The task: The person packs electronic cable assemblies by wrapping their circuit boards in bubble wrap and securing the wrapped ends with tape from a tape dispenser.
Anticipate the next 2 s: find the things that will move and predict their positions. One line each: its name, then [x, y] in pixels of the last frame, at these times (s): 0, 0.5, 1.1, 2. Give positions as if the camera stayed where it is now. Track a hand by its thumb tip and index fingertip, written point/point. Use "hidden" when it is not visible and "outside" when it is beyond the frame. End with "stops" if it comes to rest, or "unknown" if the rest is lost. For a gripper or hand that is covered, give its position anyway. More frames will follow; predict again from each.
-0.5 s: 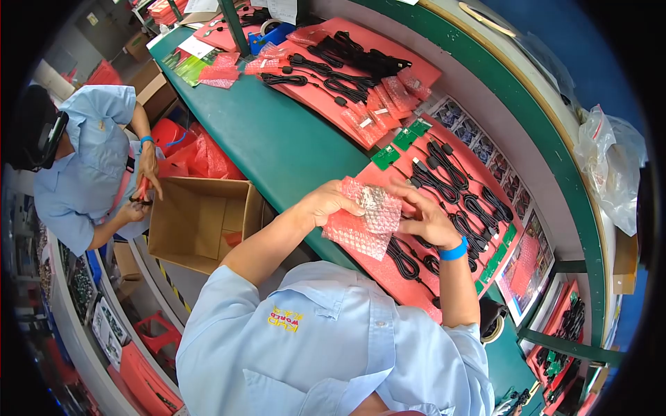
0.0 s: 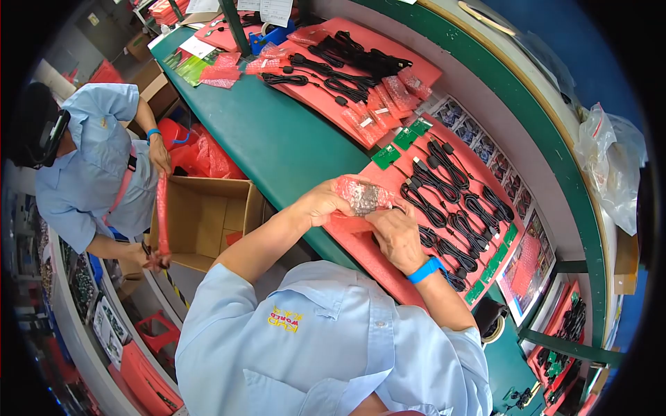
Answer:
cabled circuit board in pink bubble wrap: [363, 201] [365, 200] [379, 209] [370, 200]
left hand: [352, 212]/[369, 184] [359, 206]/[378, 184] [377, 211]/[379, 188] [375, 189]/[377, 172]
right hand: [374, 231]/[370, 218] [381, 208]/[387, 206] [432, 202]/[440, 203] [482, 349]/[487, 346]

